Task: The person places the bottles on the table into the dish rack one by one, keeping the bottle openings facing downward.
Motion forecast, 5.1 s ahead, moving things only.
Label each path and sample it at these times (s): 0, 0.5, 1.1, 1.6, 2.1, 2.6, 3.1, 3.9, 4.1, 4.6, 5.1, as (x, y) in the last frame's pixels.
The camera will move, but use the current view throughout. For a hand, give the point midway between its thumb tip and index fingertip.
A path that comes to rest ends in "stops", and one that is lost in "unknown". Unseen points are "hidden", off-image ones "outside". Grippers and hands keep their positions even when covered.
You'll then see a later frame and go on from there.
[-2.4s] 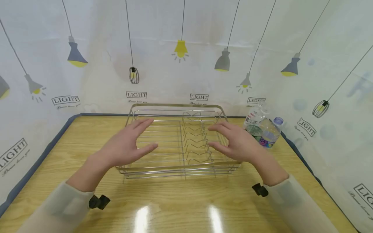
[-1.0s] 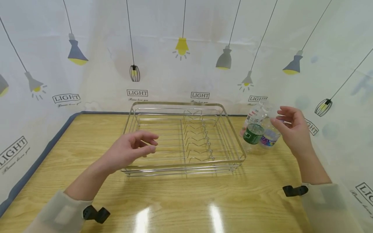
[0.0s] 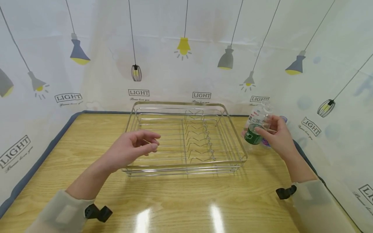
clear plastic bottle with green label: (256, 131) (263, 125) (261, 111) (236, 112) (203, 118) (191, 119) (188, 124) (181, 126) (178, 125) (177, 125) (180, 129)
left hand: (160, 141) (161, 142) (162, 140) (165, 138) (172, 130) (176, 119) (179, 118) (167, 117) (162, 116) (160, 120) (152, 115)
right hand: (258, 121) (266, 115) (269, 101) (242, 103) (207, 108) (192, 111) (184, 117) (198, 123) (202, 125) (204, 130) (207, 131)

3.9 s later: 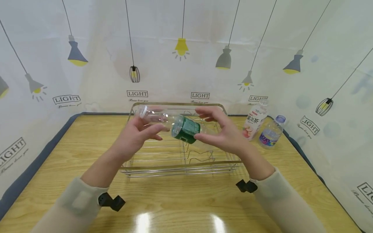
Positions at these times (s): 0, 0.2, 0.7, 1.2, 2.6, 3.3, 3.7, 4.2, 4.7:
clear plastic bottle with green label: (179, 127) (176, 125) (175, 126) (178, 129) (175, 136) (174, 126) (176, 123) (178, 125) (180, 124)
left hand: (165, 118) (160, 117) (158, 120) (150, 116) (170, 139) (168, 129) (170, 126) (174, 129) (177, 129)
right hand: (196, 123) (201, 126) (202, 130) (205, 131) (203, 131) (206, 120) (198, 122) (191, 121) (186, 119)

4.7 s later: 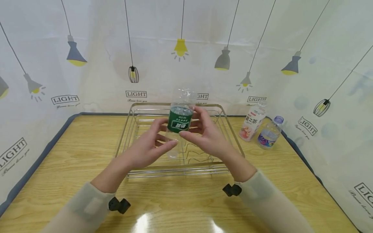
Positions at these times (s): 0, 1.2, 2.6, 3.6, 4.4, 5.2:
clear plastic bottle with green label: (179, 124) (180, 123) (178, 110) (153, 86) (147, 97) (146, 105)
left hand: (176, 130) (170, 132) (127, 151) stops
right hand: (185, 120) (183, 119) (182, 104) (157, 82) (152, 91) (151, 100)

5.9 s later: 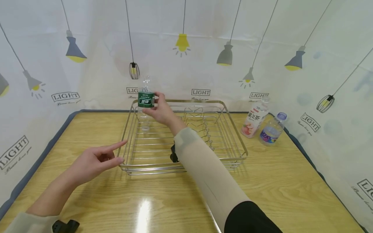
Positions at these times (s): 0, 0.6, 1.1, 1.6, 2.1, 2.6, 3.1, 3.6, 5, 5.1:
left hand: (129, 148) (129, 148) (129, 148) (129, 148) (129, 149) (129, 149) (129, 148) (129, 148) (144, 138) (148, 139)
right hand: (151, 101) (152, 103) (152, 105) (151, 106) (152, 106) (154, 105) (155, 104) (158, 102) (176, 105) (179, 107)

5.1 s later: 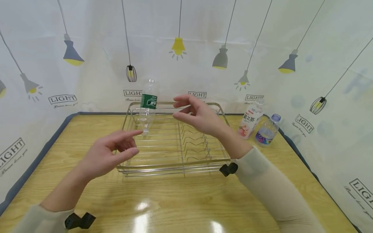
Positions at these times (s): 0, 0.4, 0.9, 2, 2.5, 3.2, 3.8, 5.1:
small bluish bottle with purple and blue label: (268, 131) (268, 131) (268, 131) (267, 130) (278, 119) (232, 117) (197, 130) (176, 132)
left hand: (144, 140) (151, 145) (159, 152) (160, 154) (160, 154) (168, 145) (174, 136) (169, 127)
right hand: (175, 109) (199, 119) (256, 109) (267, 126) (275, 116) (232, 113) (197, 125) (189, 129)

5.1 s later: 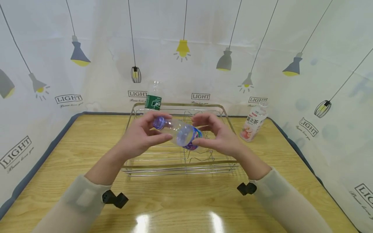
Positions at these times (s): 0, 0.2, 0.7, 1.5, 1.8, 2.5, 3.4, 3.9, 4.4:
small bluish bottle with purple and blue label: (180, 133) (180, 131) (179, 129) (180, 128) (180, 129) (178, 119) (181, 121) stops
left hand: (173, 128) (169, 129) (167, 130) (180, 128) (180, 130) (174, 119) (178, 121) (177, 122) (172, 121)
right hand: (193, 130) (197, 129) (196, 125) (193, 118) (192, 117) (190, 116) (185, 116) stops

